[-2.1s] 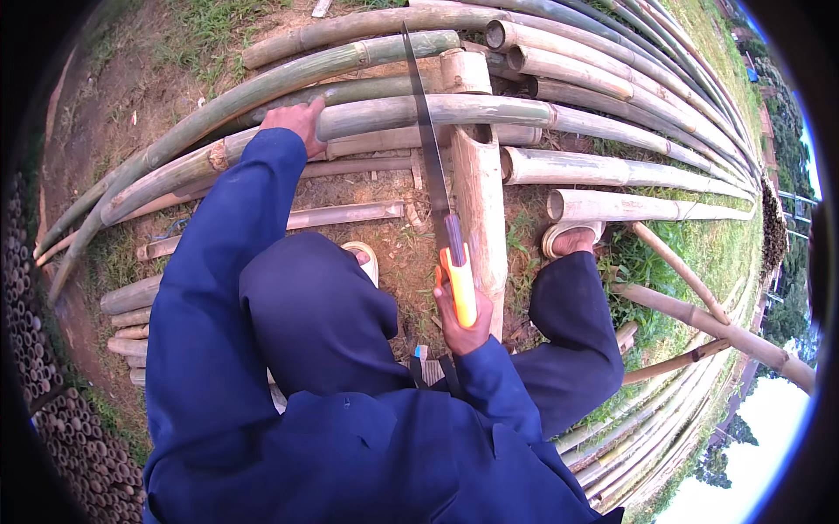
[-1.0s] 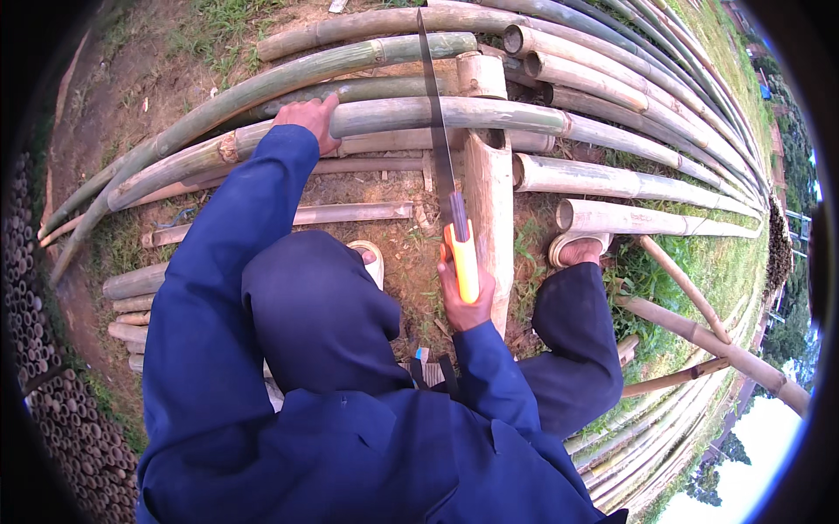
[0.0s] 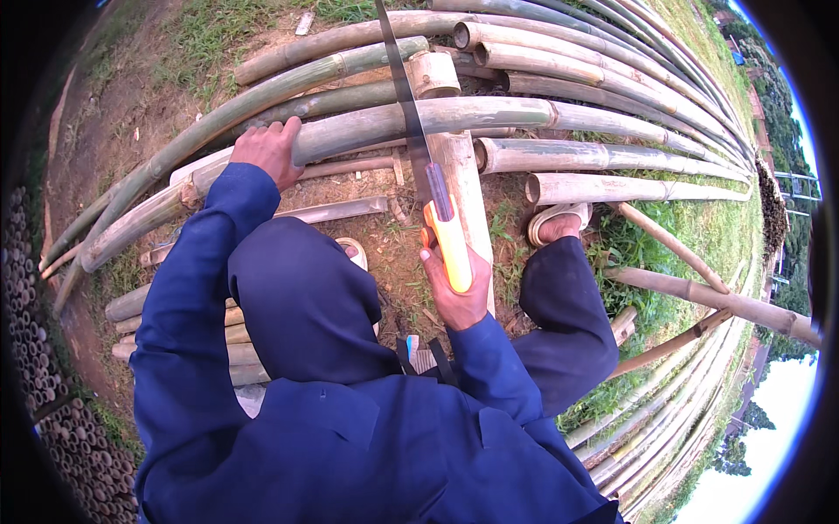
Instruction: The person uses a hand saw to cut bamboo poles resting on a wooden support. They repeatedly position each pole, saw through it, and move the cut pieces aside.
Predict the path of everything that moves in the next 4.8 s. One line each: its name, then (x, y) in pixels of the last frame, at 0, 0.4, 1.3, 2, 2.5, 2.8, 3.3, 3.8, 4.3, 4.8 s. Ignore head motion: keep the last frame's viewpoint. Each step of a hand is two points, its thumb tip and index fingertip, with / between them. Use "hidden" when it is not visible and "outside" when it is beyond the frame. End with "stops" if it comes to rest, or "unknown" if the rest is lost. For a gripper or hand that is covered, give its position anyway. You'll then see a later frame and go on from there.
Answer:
hand saw with orange-yellow handle: (433, 181) (433, 188) (451, 290) (437, 247) (426, 218) (449, 313) (452, 330) (451, 322) (441, 300) (428, 257)
long grey-green bamboo pole: (561, 114) (569, 131) (544, 138) (547, 142) (549, 144) (548, 140) (548, 139) (550, 143) (553, 145) (556, 149)
short grey-green bamboo section: (229, 168) (236, 181) (249, 190) (251, 193) (250, 192) (250, 191) (245, 198) (245, 195) (246, 185) (251, 181)
left hand: (294, 165)/(291, 129) (297, 184)/(293, 146) (302, 190)/(300, 156) (308, 191)/(305, 157) (307, 191)/(304, 157) (306, 191)/(301, 157) (303, 195)/(299, 158) (302, 192)/(299, 157) stops
right hand: (423, 253)/(427, 243) (428, 255)/(432, 250) (447, 354)/(449, 340) (436, 307)/(438, 300) (425, 280)/(431, 277) (447, 370)/(454, 345) (447, 377)/(453, 356) (450, 375)/(454, 357) (442, 355)/(443, 343) (431, 316)/(433, 306)

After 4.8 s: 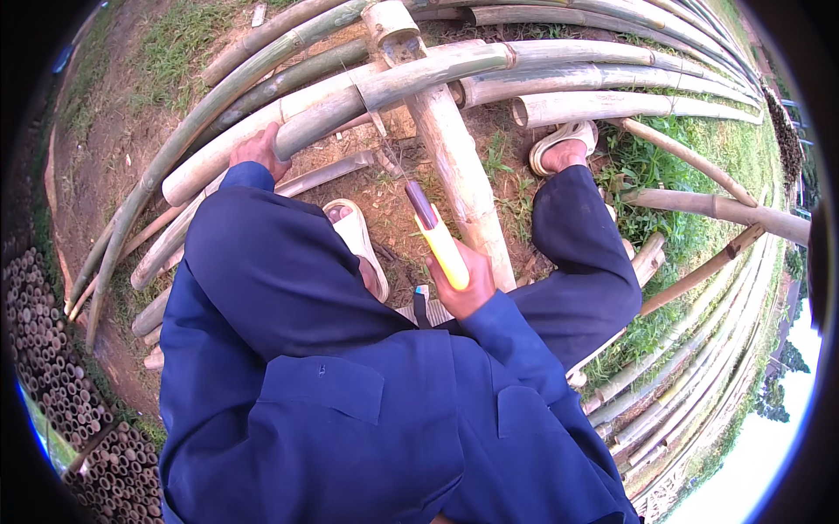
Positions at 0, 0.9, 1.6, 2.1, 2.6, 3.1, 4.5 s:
hand saw with orange-yellow handle: (416, 196) (389, 131) (423, 218) (447, 234) (399, 143) (382, 109) (465, 192)
long grey-green bamboo pole: (522, 55) (525, 56) (507, 49) (515, 44) (503, 37) (483, 30) (483, 30)
short grey-green bamboo section: (236, 165) (257, 160) (249, 171) (256, 156) (253, 159) (268, 133) (186, 234)
left hand: (286, 161)/(277, 131) (298, 156)/(291, 133) (291, 166)/(283, 141) (295, 156)/(287, 130) (297, 149)/(280, 120) (293, 142)/(287, 108) (223, 228)/(225, 190)
right hand: (429, 259)/(430, 247) (402, 191)/(405, 184) (431, 273)/(432, 252) (460, 299)/(461, 284) (415, 208)/(418, 201) (395, 167)/(397, 154) (481, 262)/(482, 248)

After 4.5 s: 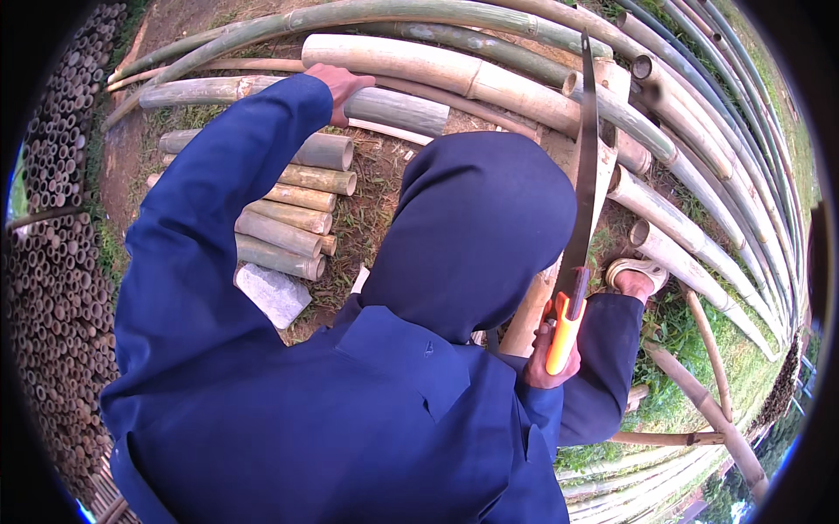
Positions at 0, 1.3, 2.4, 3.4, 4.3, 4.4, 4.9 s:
hand saw with orange-yellow handle: (574, 262) (655, 431) (599, 480) (564, 436) (566, 455) (572, 453) (589, 441)
long grey-green bamboo pole: (671, 155) (696, 178) (760, 271) (664, 161) (651, 145) stops
short grey-green bamboo section: (308, 97) hidden (189, 144) stops
left hand: (338, 119)/(367, 87) (612, 107)/(623, 87) (555, 54)/(593, 24) (270, 33)/(277, 21) (433, 133)/(436, 114) (428, 149)/(431, 128) (421, 131)/(427, 107)
right hand: (547, 322)/(555, 312) (600, 455)/(618, 450) (557, 488)/(568, 485) (538, 442)/(540, 441) (557, 451)/(557, 452) (560, 450)/(561, 453) (566, 447)/(566, 448)

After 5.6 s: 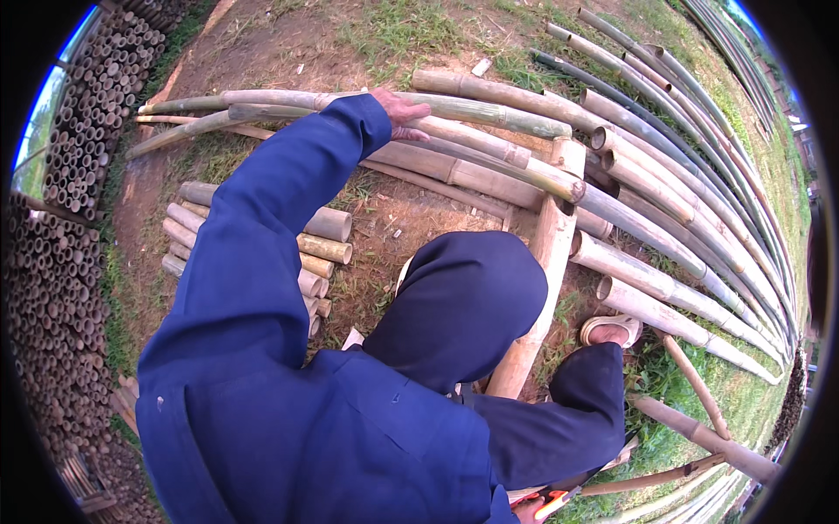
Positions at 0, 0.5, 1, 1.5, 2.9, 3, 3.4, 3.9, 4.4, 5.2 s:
hand saw with orange-yellow handle: (566, 495) (598, 491) (593, 497) (641, 378) (560, 304) (543, 277) (494, 246) (487, 268) (479, 297) (502, 193)
long grey-green bamboo pole: (603, 207) (603, 207) (603, 207) (603, 207) (620, 234) (618, 233) (610, 225) stops
thin pale bamboo stick: (367, 109) (347, 108) (360, 107) (379, 113) (379, 152) (379, 146) (369, 146) (362, 148) (362, 150) (357, 142)
left hand: (424, 143)/(424, 114) (422, 137)/(415, 114) (427, 135)/(425, 112) (418, 142)/(418, 119) (385, 176)/(399, 144) (389, 172)/(402, 142) (391, 176)/(407, 146) (397, 176)/(410, 145) (396, 177)/(409, 146) (401, 175)/(417, 141)
right hand: (553, 487)/(554, 491) (560, 491)/(568, 495) (563, 511)/(580, 514) (593, 439)/(601, 431) (530, 358)/(543, 345) (514, 329)/(521, 321) (469, 296)/(476, 291) (458, 318)/(468, 304) (450, 343)/(458, 335) (478, 245)/(480, 248)

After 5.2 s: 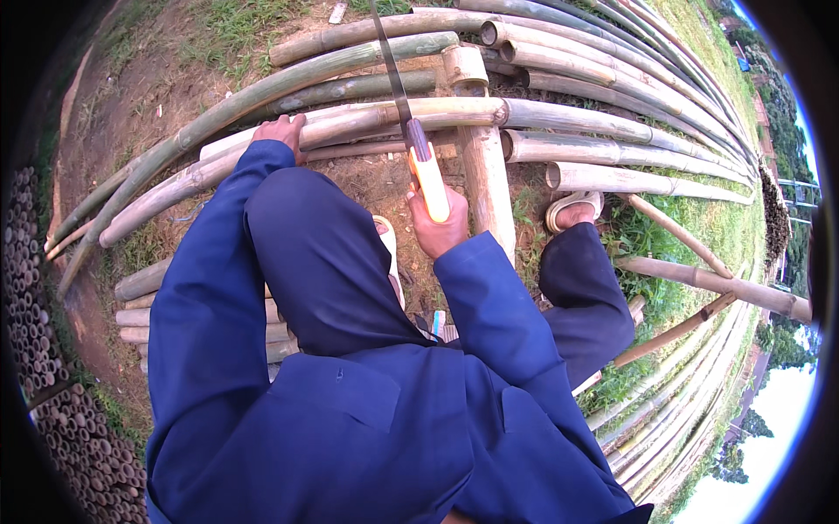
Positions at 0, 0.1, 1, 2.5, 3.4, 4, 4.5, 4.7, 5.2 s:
hand saw with orange-yellow handle: (413, 131) (420, 133) (450, 275) (432, 206) (460, 276) (463, 278) (462, 271) (438, 186) (438, 207)
long grey-green bamboo pole: (537, 114) (539, 114) (530, 113) (569, 154) (544, 141) (543, 143) (545, 142) (556, 148) (553, 147)
thin pale bamboo stick: (245, 152) (250, 154) (340, 197) stops
left hand: (303, 159)/(304, 118) (306, 160)/(306, 111) (307, 157)/(297, 128) (308, 196)/(299, 163) stops
right hand: (413, 194)/(416, 196) (413, 196)/(418, 194) (445, 310)/(445, 295) (433, 267)/(434, 252) (461, 328)/(463, 310) (459, 320)/(461, 306) (460, 329)/(462, 313) (435, 253)/(439, 252) (434, 276)/(438, 269)

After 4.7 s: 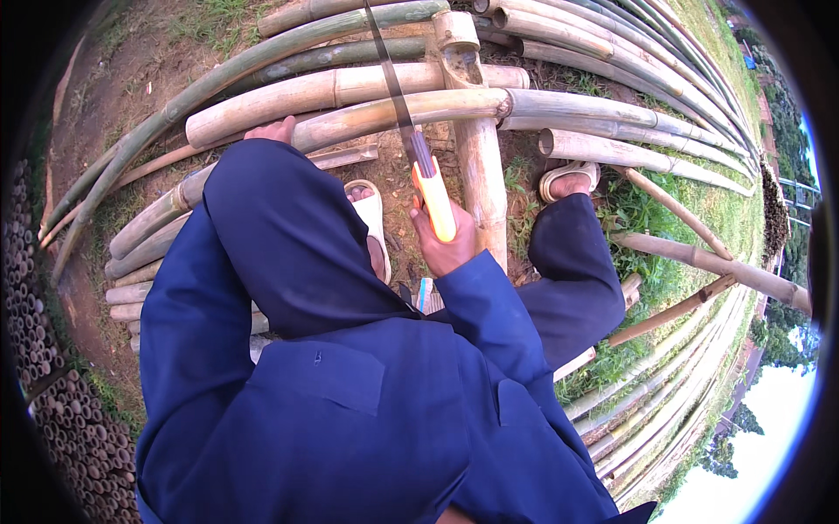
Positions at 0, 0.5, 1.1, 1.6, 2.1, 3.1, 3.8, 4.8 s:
hand saw with orange-yellow handle: (417, 144) (417, 166) (446, 258) (449, 273) (454, 281) (446, 270) (424, 191) (433, 253)
long grey-green bamboo pole: (540, 105) (537, 103) (534, 98) (530, 100) (532, 103) (530, 100) (536, 102) (523, 99)
right hand: (414, 213)/(419, 213) (413, 237)/(418, 230) (444, 324)/(450, 304) (447, 322)/(452, 303) (449, 329)/(458, 304) (444, 325)/(450, 303) (426, 249)/(429, 243) (436, 301)/(440, 277)

